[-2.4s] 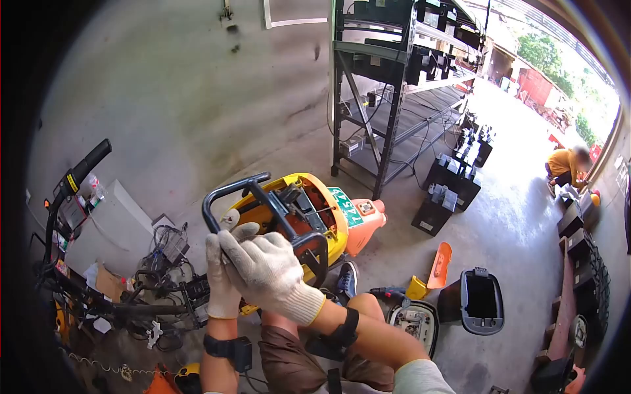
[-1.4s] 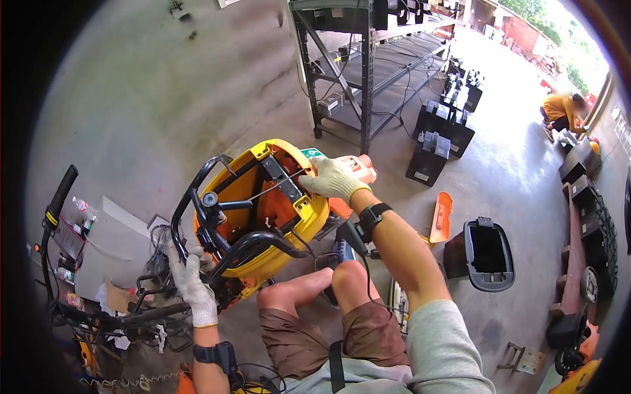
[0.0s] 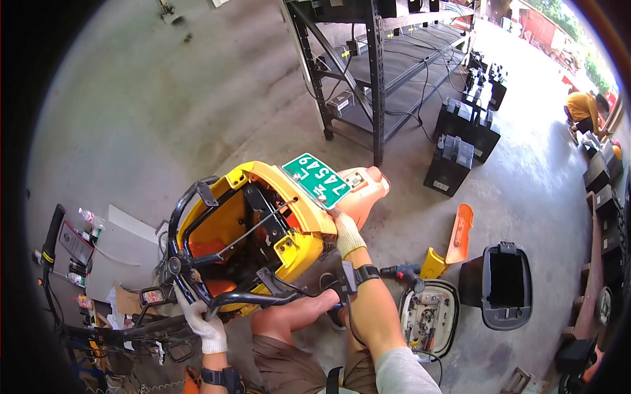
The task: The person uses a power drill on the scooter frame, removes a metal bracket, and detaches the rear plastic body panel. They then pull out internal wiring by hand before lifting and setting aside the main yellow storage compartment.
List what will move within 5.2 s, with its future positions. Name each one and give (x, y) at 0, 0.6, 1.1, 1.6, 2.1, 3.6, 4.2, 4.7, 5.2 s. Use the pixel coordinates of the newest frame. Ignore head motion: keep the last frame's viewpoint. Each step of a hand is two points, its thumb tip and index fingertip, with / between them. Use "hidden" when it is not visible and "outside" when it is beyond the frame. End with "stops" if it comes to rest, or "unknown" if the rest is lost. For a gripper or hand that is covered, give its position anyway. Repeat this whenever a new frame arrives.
black tubular metal seat bracket: (195, 264) (208, 262) (212, 265) (213, 266) (211, 261) (195, 265) (203, 245) (190, 238) (182, 318)
orange rear panel with green license plate: (310, 195) (297, 195) (291, 194) (297, 195) (290, 191) (324, 204) (309, 205) (317, 203) (335, 232)
left hand: (197, 307)/(178, 281) (203, 307)/(185, 287) (205, 311)/(179, 281) (203, 309)/(178, 279) (200, 307)/(176, 278) (196, 301)/(175, 270) (179, 292)/(153, 262) (138, 222)/(147, 253) (116, 220)/(153, 313)
right hand: (326, 206)/(316, 213) (311, 167)/(312, 165) (259, 184)/(273, 172) (267, 174)/(277, 169) (264, 158)/(273, 151) (309, 170)/(315, 174) (328, 225)/(341, 203) (330, 223)/(339, 205) (345, 206)/(342, 187)

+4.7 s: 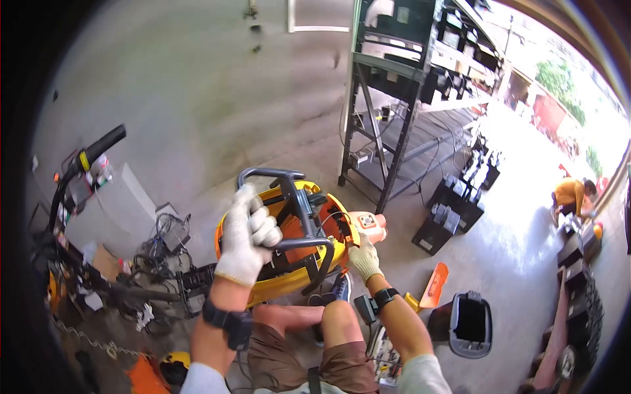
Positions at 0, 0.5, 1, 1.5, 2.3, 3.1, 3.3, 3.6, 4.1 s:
black tubular metal seat bracket: (296, 210) (388, 216) (423, 238) (450, 255) (411, 246) (386, 286) (382, 288) (382, 287) (372, 297)
orange rear panel with green license plate: (345, 227) (353, 250) (372, 245) (361, 248) (387, 232) (366, 282) (355, 291) (344, 294) (339, 294)
left hand: (248, 183)/(249, 208) (370, 173)/(367, 215) (397, 205)/(386, 244) (419, 236)/(405, 271) (337, 235)/(343, 269) (388, 305)/(378, 315) (384, 306)/(377, 317) (381, 301)/(374, 310) (382, 303)/(371, 308)
right hand: (351, 243)/(358, 233) (365, 233)/(366, 220) (379, 267)/(384, 258) (374, 268)/(368, 270) (397, 253)/(388, 249) (370, 308)/(362, 305) (359, 304)/(351, 302) (346, 316)/(341, 315) (359, 320)/(351, 317)

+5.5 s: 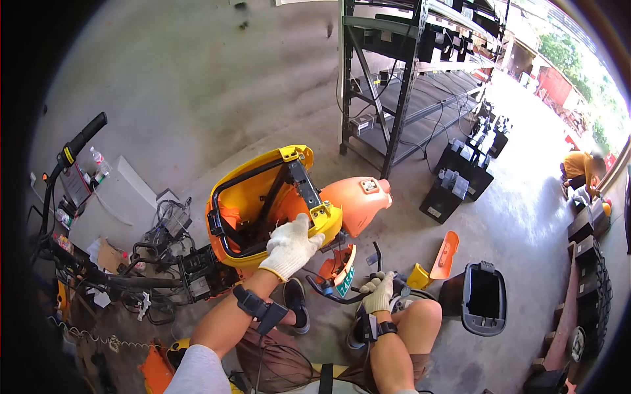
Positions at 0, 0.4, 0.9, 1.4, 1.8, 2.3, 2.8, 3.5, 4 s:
black tubular metal seat bracket: (353, 297) (351, 299) (353, 301) (350, 288) (350, 292) (348, 292) (330, 287) stops
left hand: (318, 238)/(304, 228) (313, 237)/(306, 230) (300, 242)/(294, 230) (292, 258)/(287, 255) (295, 258)/(291, 253) (292, 257)/(286, 251) (239, 198)/(232, 174) (249, 163)/(243, 163) (232, 173)/(234, 163)
right hand: (393, 273)/(380, 275) (391, 274)/(378, 277) (388, 276)/(376, 279) (367, 289)/(367, 291) (359, 295)/(361, 298) (378, 274)/(375, 278) (331, 219)/(341, 204) (319, 218)/(328, 206) (305, 227)/(322, 201)

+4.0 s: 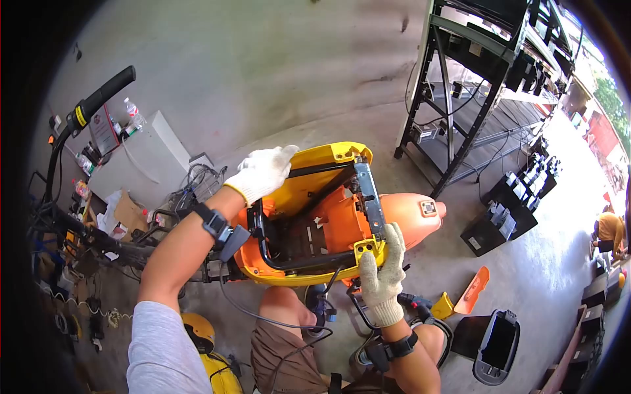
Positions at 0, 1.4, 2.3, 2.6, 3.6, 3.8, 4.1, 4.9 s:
left hand: (286, 166)/(290, 153) (348, 204)/(347, 198) (354, 196)/(353, 200) (352, 198)/(349, 209) (345, 210)/(334, 222) (272, 254)/(274, 273) (309, 346)/(304, 351) (320, 342)/(311, 343)
right hand: (365, 255)/(390, 229) (379, 257)/(393, 232) (375, 252)/(388, 229) (373, 252)/(386, 230) (377, 243)/(392, 226) (348, 281)/(361, 258) (340, 361)/(324, 349) (448, 347)/(443, 343)

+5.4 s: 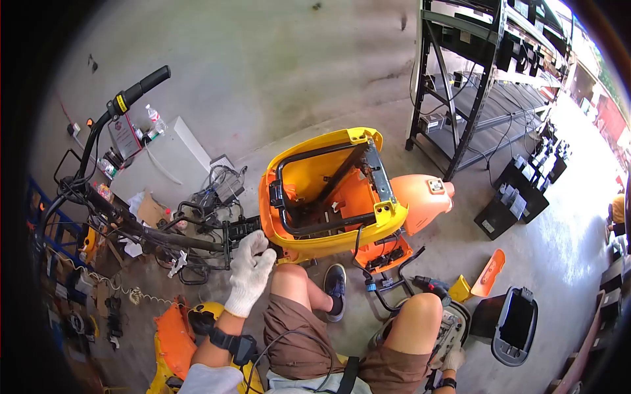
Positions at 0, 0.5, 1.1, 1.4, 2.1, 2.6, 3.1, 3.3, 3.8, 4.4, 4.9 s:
left hand: (270, 252)/(259, 237) (298, 219)/(299, 207) (324, 232)/(317, 227) (319, 232)/(317, 227) (321, 236)/(319, 225) (321, 233)/(318, 223) (322, 238)/(318, 226) stops
right hand: (457, 340)/(451, 346) (470, 298)/(461, 303) (293, 189)/(295, 196) (305, 201)/(309, 205) (297, 199)/(301, 197) stops

